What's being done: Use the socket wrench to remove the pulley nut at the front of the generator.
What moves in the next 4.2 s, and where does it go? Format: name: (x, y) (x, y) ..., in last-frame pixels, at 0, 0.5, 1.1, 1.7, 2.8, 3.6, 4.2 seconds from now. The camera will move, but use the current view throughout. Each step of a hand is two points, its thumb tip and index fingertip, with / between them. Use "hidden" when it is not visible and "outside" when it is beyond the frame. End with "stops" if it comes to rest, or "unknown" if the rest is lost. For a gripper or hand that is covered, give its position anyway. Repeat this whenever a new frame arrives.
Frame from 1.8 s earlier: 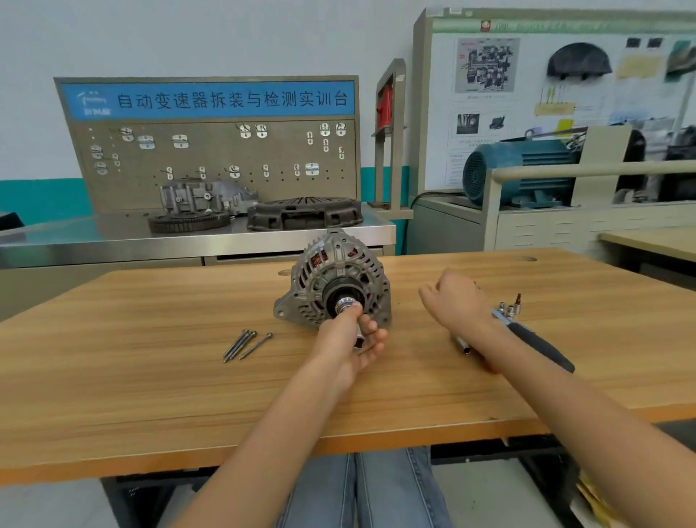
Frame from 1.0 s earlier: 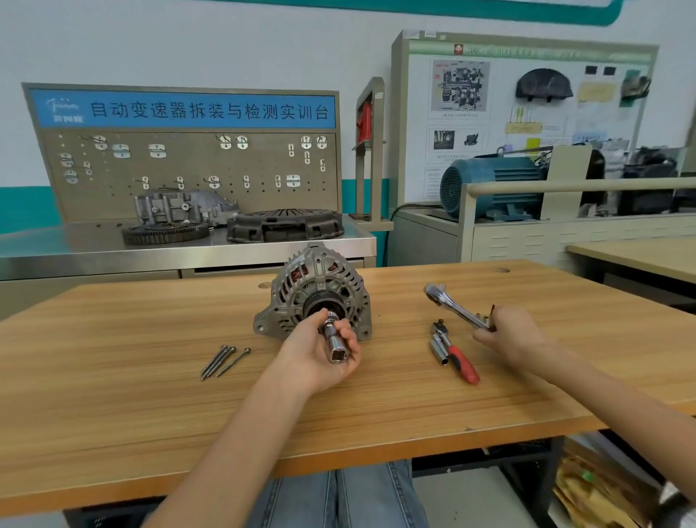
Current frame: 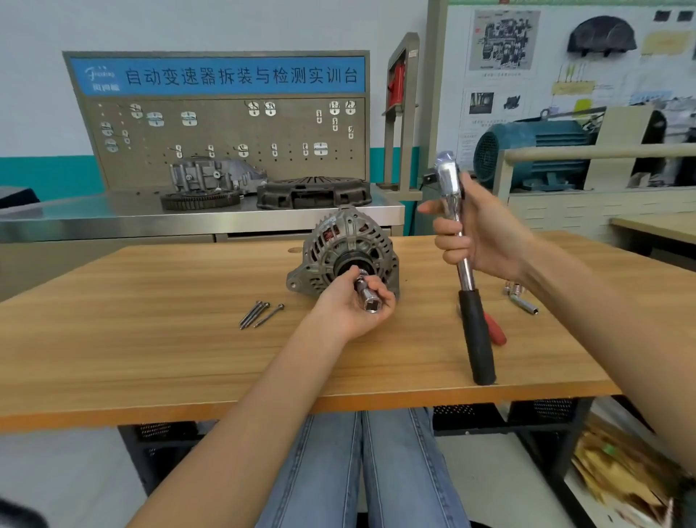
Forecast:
large black-handled ratchet wrench: (465, 272) (465, 320) (460, 315) (472, 317) (471, 264) (466, 281) (466, 282)
long steel bolt: (270, 316) (270, 316) (270, 316) (270, 316) (270, 316) (274, 306) (328, 262)
left hand: (362, 267)/(375, 277) (362, 265)/(371, 275) (361, 269)/(377, 283) (370, 284)/(385, 295) (375, 288)/(391, 298) (268, 303)/(264, 306) (327, 267)/(332, 259)
right hand: (461, 168)/(421, 210) (376, 313)/(400, 322) (370, 320)/(373, 300) (370, 317)/(385, 312) (369, 315)/(388, 303) (371, 326)/(396, 309) (370, 326)/(397, 308)

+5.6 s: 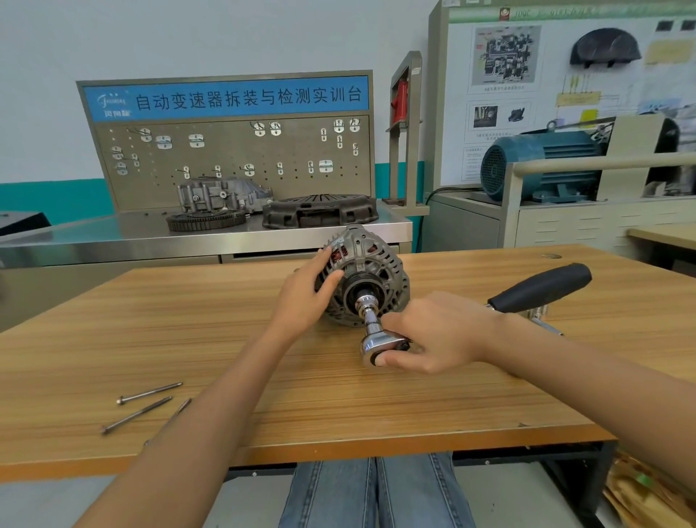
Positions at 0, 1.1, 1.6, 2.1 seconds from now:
large black-handled ratchet wrench: (482, 308) (474, 279) (472, 312) (470, 341)
left hand: (339, 269)/(329, 241) (377, 271)/(388, 298) unknown

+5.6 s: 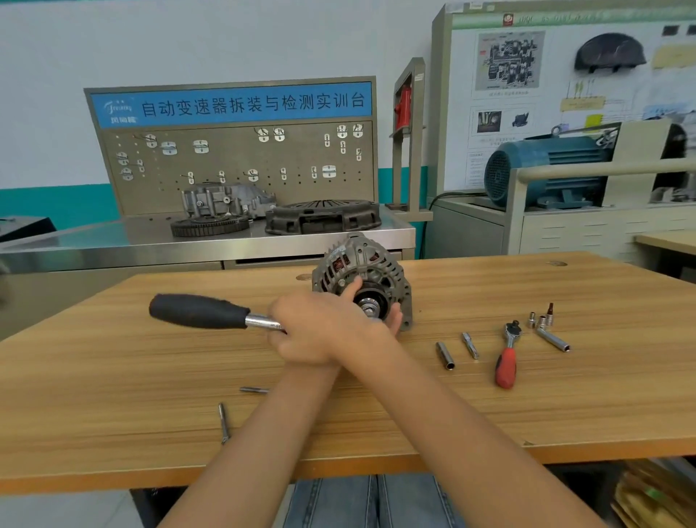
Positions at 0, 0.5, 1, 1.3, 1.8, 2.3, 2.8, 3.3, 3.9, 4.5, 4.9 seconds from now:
large black-handled ratchet wrench: (261, 321) (421, 235) (428, 240) (475, 299) (486, 314) (490, 320) (486, 334) (485, 348) (533, 326) (540, 335) (538, 336)
chrome socket with extension bar: (370, 310) (370, 312) (368, 309) (378, 312) (373, 309) (372, 310) (369, 308) (371, 317) (380, 328) stops
right hand: (273, 323)/(285, 327) (399, 226)/(398, 244) (408, 230)/(404, 247) (441, 293)/(435, 313) (389, 349)/(414, 336) (379, 345)/(410, 337) (381, 341)/(412, 339) (376, 354)/(385, 358) (456, 272)/(461, 272) (514, 301)/(509, 304) (496, 296)/(503, 307)

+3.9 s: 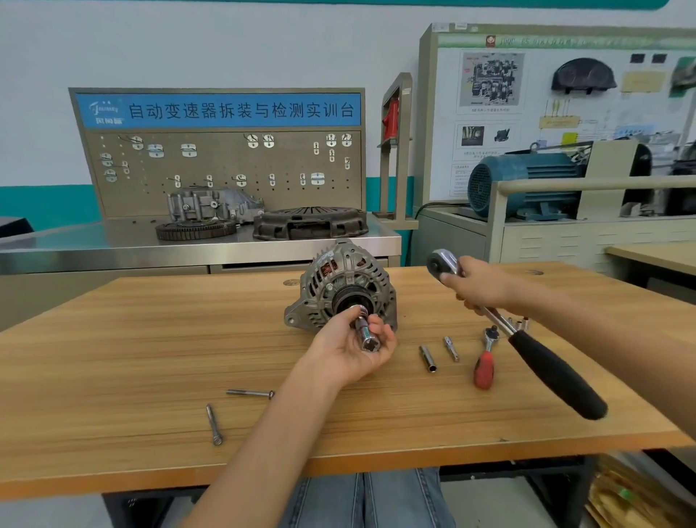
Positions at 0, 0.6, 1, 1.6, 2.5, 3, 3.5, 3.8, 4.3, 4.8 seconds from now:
large black-handled ratchet wrench: (508, 329) (516, 338) (514, 339) (494, 346) stops
chrome socket with extension bar: (365, 331) (364, 331) (364, 331) (365, 331) (356, 325) (364, 327) (349, 334) (349, 342) (367, 339) (366, 340)
left hand: (366, 306)/(381, 317) (365, 308)/(380, 317) (365, 307)/(380, 318) (370, 316)/(386, 316) (350, 311)/(380, 310) (357, 312)/(386, 313) (346, 328)/(363, 327) (350, 330)/(373, 337) (330, 269)/(322, 300) (332, 280)/(328, 299)
right hand: (439, 278)/(444, 279) (493, 307)/(488, 309) (476, 302)/(483, 313) (459, 310)/(470, 313) (354, 283)/(333, 317) (364, 288)/(348, 308) (365, 287)/(331, 320) (345, 308)/(325, 334) (350, 303)/(338, 320) (352, 303)/(339, 320)

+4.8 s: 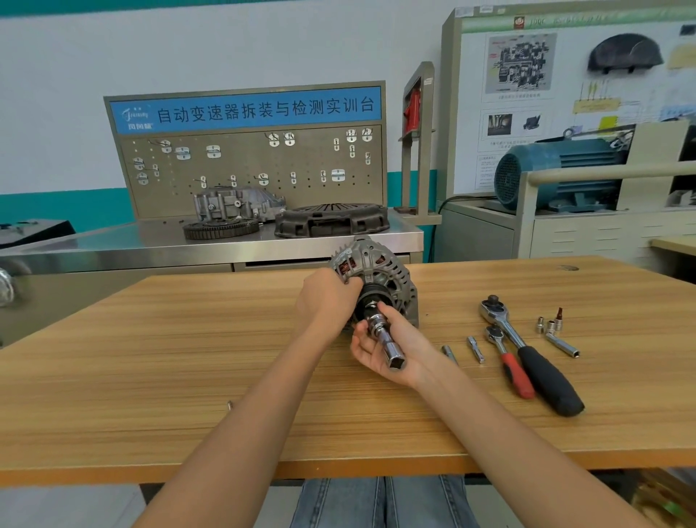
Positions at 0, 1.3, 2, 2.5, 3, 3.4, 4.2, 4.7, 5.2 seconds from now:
chrome socket with extension bar: (386, 340) (385, 340) (385, 341) (384, 334) (385, 324) (379, 327) (379, 327) (376, 323) (382, 333)
long steel bolt: hidden (291, 359) (297, 348) (303, 337) stops
left hand: (351, 278)/(347, 297) (280, 354)/(283, 355) (318, 342)/(300, 353) (290, 291)/(294, 317) (414, 319)/(402, 348) (409, 328)/(404, 339) (382, 319)/(404, 328) (392, 323)/(400, 331) (392, 324)/(403, 326)
right hand: (371, 301)/(358, 319) (369, 302)/(351, 319) (369, 302)/(351, 320) (376, 303)/(365, 315) (381, 299)/(359, 311) (377, 279)/(363, 310) (376, 289)/(374, 310) (377, 290)/(364, 318) (380, 292)/(363, 315)

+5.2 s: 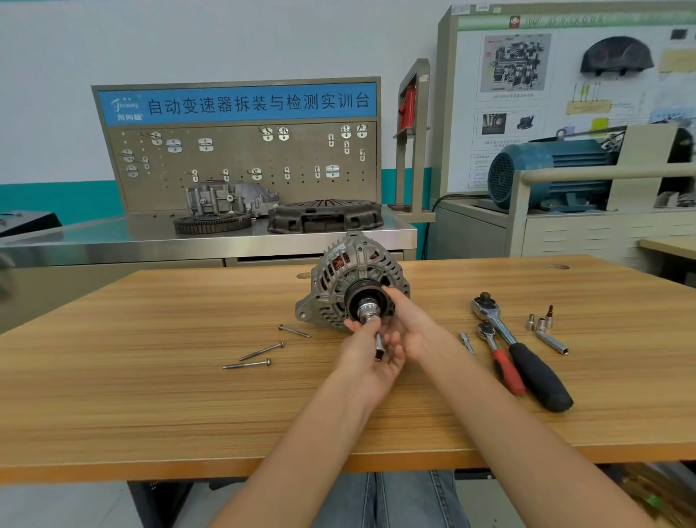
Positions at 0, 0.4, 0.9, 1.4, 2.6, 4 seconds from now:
chrome socket with extension bar: (374, 329) (366, 326) (371, 341) (301, 343) (262, 341) (246, 337)
left hand: (385, 320)/(396, 322) (369, 321)/(381, 332) (375, 330)/(382, 361) (290, 341)/(285, 330) (259, 342)/(255, 345) (237, 336)/(248, 347)
right hand: (373, 288)/(355, 311) (376, 295)/(351, 317) (381, 305)/(350, 326) (319, 341)/(298, 358) (290, 318)/(272, 339) (272, 296)/(266, 319)

